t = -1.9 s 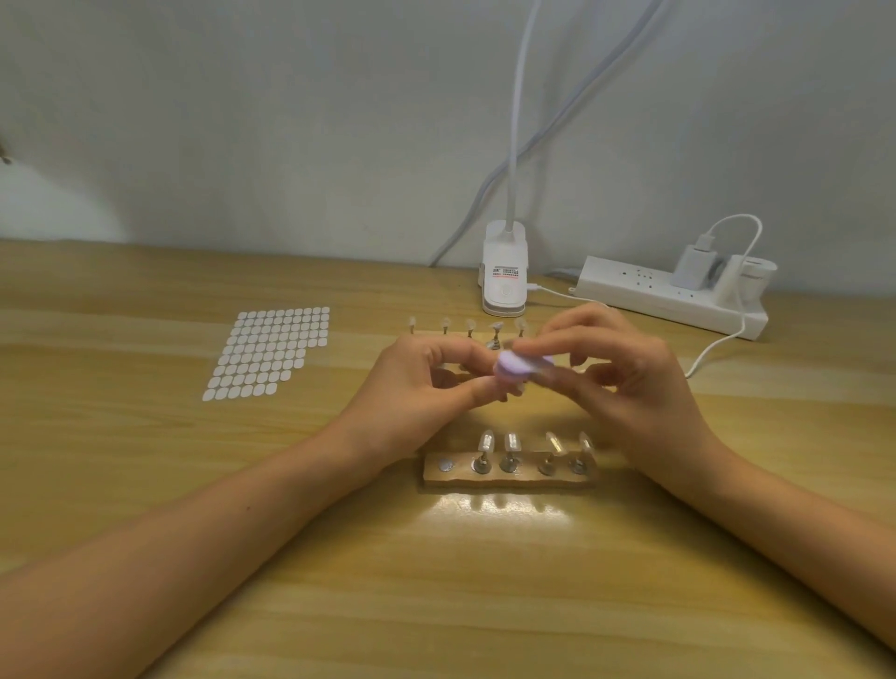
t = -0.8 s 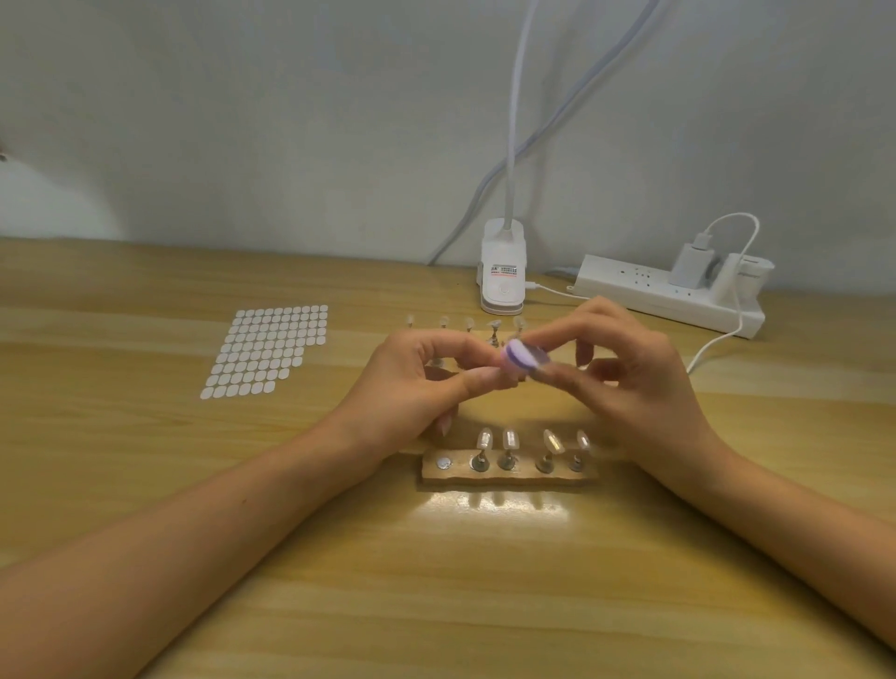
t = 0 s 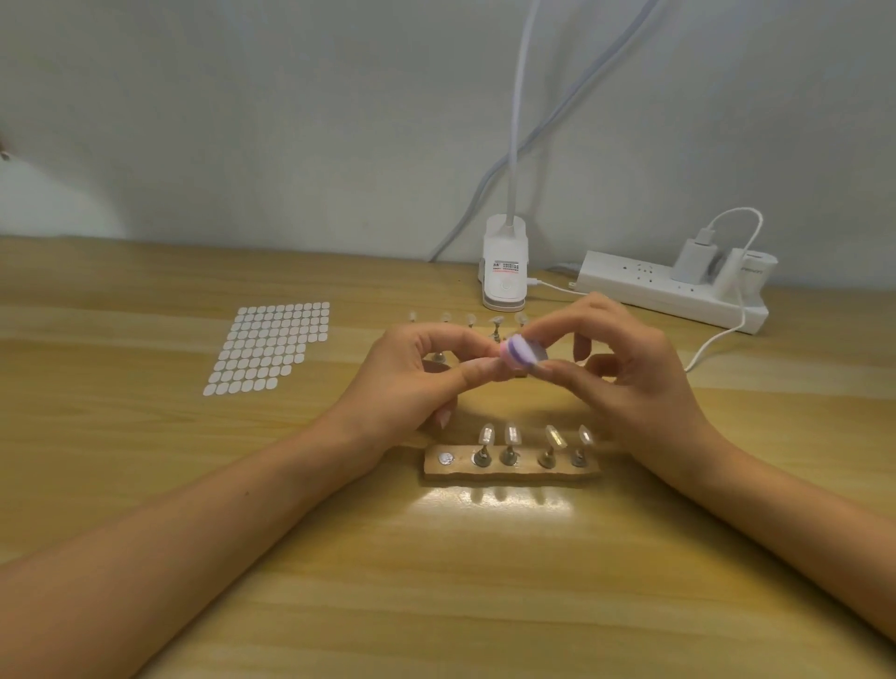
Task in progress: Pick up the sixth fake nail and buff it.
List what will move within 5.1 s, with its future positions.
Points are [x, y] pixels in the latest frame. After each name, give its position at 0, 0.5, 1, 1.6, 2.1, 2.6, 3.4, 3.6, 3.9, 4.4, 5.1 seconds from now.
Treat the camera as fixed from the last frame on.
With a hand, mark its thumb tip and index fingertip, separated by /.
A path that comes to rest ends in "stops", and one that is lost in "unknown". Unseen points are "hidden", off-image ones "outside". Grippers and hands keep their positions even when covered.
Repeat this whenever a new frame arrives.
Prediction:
purple nail buffer: [522, 351] [535, 340] [526, 347] [518, 361] [508, 377] [523, 349] [507, 377] [512, 371] [507, 376] [520, 350] [523, 346]
wide fake nail on metal stand: hidden [510, 356] [494, 359] hidden hidden [509, 374] hidden hidden hidden [514, 376] [513, 372]
left hand: [507, 366]/[511, 365] [508, 362]/[512, 362] [502, 371]/[495, 365] [506, 369]/[505, 365] [498, 371]/[510, 370] [507, 377]/[515, 379] [508, 376]/[516, 378] [509, 375]/[517, 379] [508, 380]/[519, 382] [515, 380]/[523, 384] [507, 368]/[518, 374]

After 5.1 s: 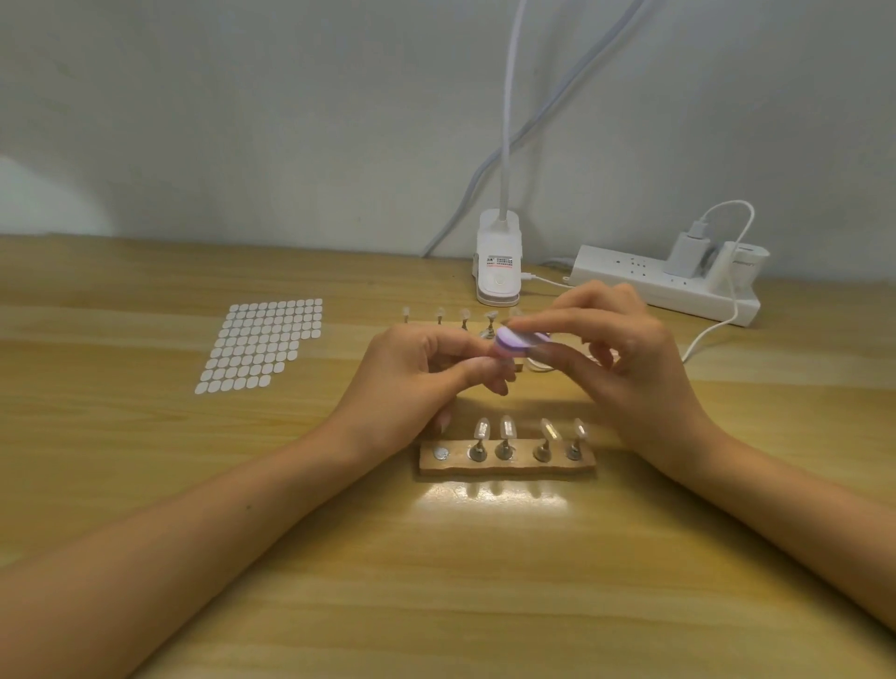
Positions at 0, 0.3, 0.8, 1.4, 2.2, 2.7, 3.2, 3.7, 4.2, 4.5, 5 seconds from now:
purple nail buffer: [518, 340] [516, 350] [514, 360] [517, 346] [519, 341] [518, 342] [521, 339] [521, 344] [518, 356] [512, 373] [509, 378]
right hand: [526, 350]/[510, 324] [521, 358]/[506, 326] [520, 360]/[505, 331] [529, 352]/[511, 322] [530, 344]/[509, 315] [531, 346]/[510, 315] [534, 339]/[514, 311] [532, 346]/[513, 318] [530, 353]/[511, 326] [524, 365]/[508, 335] [521, 370]/[503, 339]

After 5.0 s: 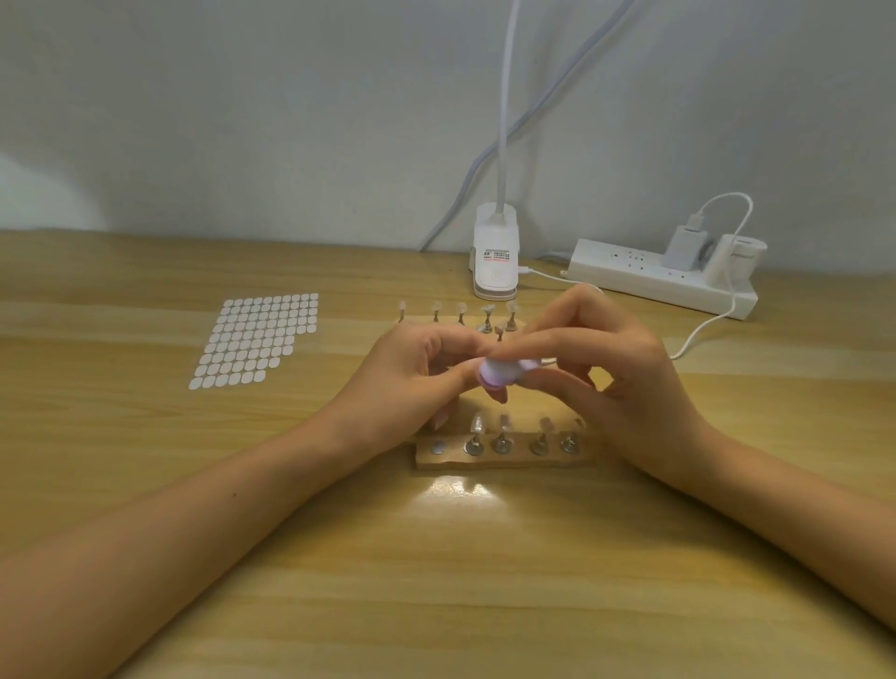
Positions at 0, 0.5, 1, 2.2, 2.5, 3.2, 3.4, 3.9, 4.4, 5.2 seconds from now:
purple nail buffer: [505, 371] [509, 364] [512, 351] [511, 353] [518, 335] [512, 348] [509, 361] [511, 354] [513, 348] [529, 320]
left hand: [499, 358]/[516, 371] [508, 358]/[522, 367] [499, 354]/[510, 364] [508, 361]/[512, 372] [500, 359]/[513, 369] [508, 358]/[518, 373] [509, 357]/[517, 368] [505, 354]/[516, 368] [501, 349]/[511, 363] [498, 335]/[503, 340]
right hand: [518, 363]/[499, 332] [519, 358]/[500, 328] [522, 352]/[504, 322] [524, 351]/[502, 322] [532, 340]/[510, 310] [524, 351]/[503, 321] [516, 357]/[497, 329] [520, 352]/[501, 326] [524, 346]/[502, 318] [542, 326]/[523, 299]

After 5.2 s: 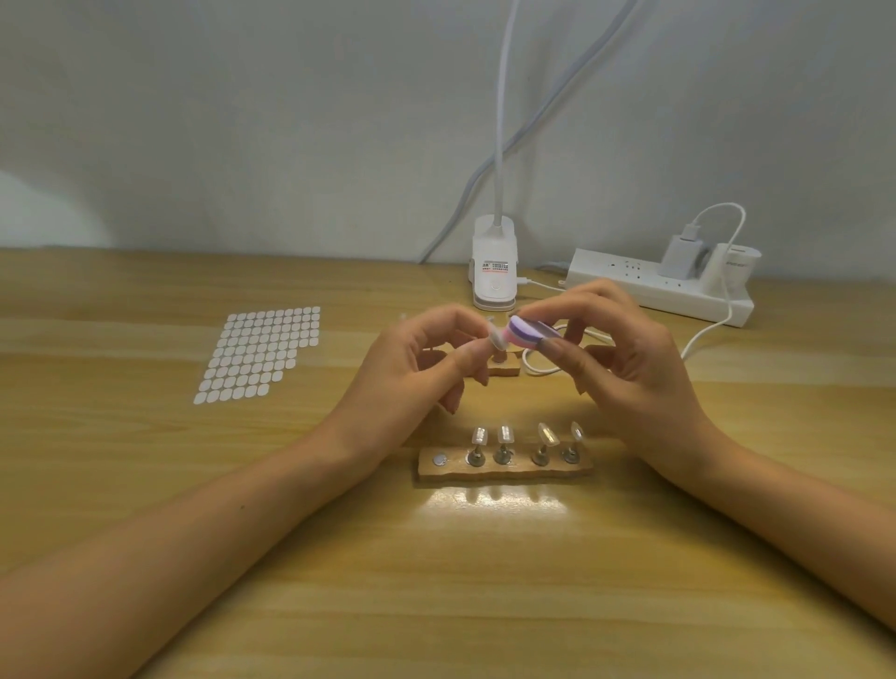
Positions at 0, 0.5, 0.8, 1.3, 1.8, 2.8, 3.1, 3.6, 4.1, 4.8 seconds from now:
purple nail buffer: [528, 332] [528, 334] [517, 348] [516, 356] [527, 349] [519, 367] [524, 359] [517, 382] [535, 346] [535, 332]
wide fake nail on metal stand: [497, 340] [493, 357] [498, 364] [499, 366] [500, 368] hidden hidden hidden [497, 361] [499, 357]
left hand: [498, 347]/[502, 352] [501, 370]/[494, 365] [509, 371]/[496, 370] [505, 376]/[495, 376] [500, 382]/[494, 379] [502, 382]/[498, 378] [502, 383]/[498, 379] [506, 381]/[499, 375] [505, 374]/[497, 371] [503, 369]/[503, 360]
right hand: [541, 338]/[521, 312] [532, 340]/[519, 315] [522, 357]/[509, 329] [521, 371]/[510, 336] [533, 359]/[520, 319] [519, 375]/[511, 337] [519, 377]/[512, 335] [520, 382]/[510, 342] [529, 362]/[528, 323] [546, 344]/[532, 310]

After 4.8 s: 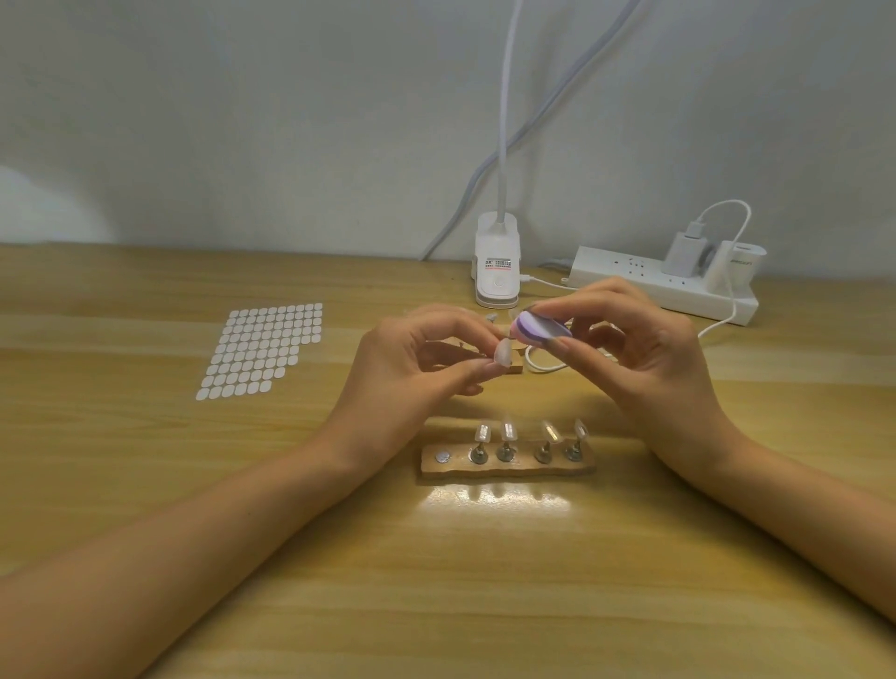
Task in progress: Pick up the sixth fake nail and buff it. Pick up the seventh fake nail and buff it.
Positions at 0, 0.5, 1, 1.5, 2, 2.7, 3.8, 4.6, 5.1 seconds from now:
purple nail buffer: [539, 329] [527, 343] [520, 353] [509, 365] [510, 363] [540, 335] stops
wide fake nail on metal stand: [503, 354] [507, 361] hidden hidden hidden [443, 394] [440, 433] [451, 407] [441, 420]
clear fake nail on metal stand: [480, 444] [480, 444] [480, 444] [480, 444] [480, 444] [480, 444] [480, 444] [480, 444] [487, 418]
left hand: [506, 367]/[506, 357] [514, 368]/[499, 375] [512, 380]/[497, 377] [515, 375]/[506, 376] [511, 375]/[503, 374] [471, 397]/[465, 400] [453, 445]/[487, 398] [479, 446]/[491, 376] [501, 431]/[507, 367]
right hand: [550, 341]/[536, 307] [535, 354]/[523, 320] [533, 355]/[517, 326] [524, 363]/[509, 331] [523, 359]/[510, 328] [554, 343]/[535, 320] stops

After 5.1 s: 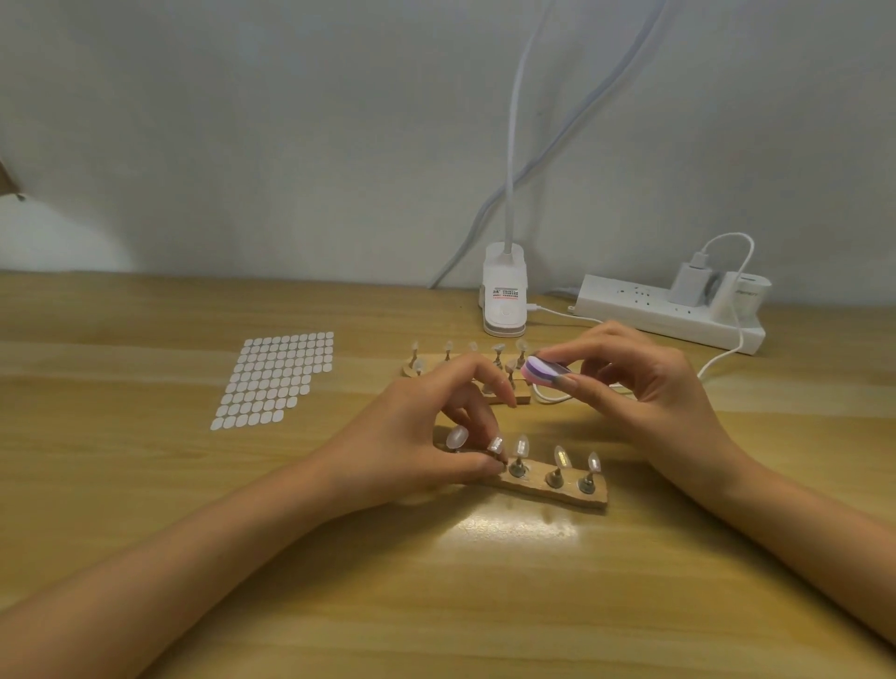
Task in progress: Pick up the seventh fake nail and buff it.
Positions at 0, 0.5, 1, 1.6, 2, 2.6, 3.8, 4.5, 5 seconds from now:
purple nail buffer: [545, 371] [552, 360] [529, 365] [513, 391] [517, 383] [517, 379] [522, 375] [516, 380] [511, 393]
clear fake nail on metal stand: [496, 451] [490, 476] [492, 383] [490, 402] [494, 401] [500, 398] [503, 397] [503, 399] hidden
left hand: [509, 464]/[515, 400] [506, 469]/[531, 417] [506, 395]/[480, 332] [503, 400]/[482, 331] [504, 405]/[481, 341] [507, 405]/[485, 343] [510, 406]/[495, 330] stops
right hand: [560, 380]/[539, 355] [568, 370]/[546, 345] [538, 375]/[521, 346] [524, 396]/[505, 368] [525, 391]/[508, 363] [529, 385]/[510, 359] [532, 383]/[510, 356] [529, 384]/[507, 360] [523, 391]/[504, 366]

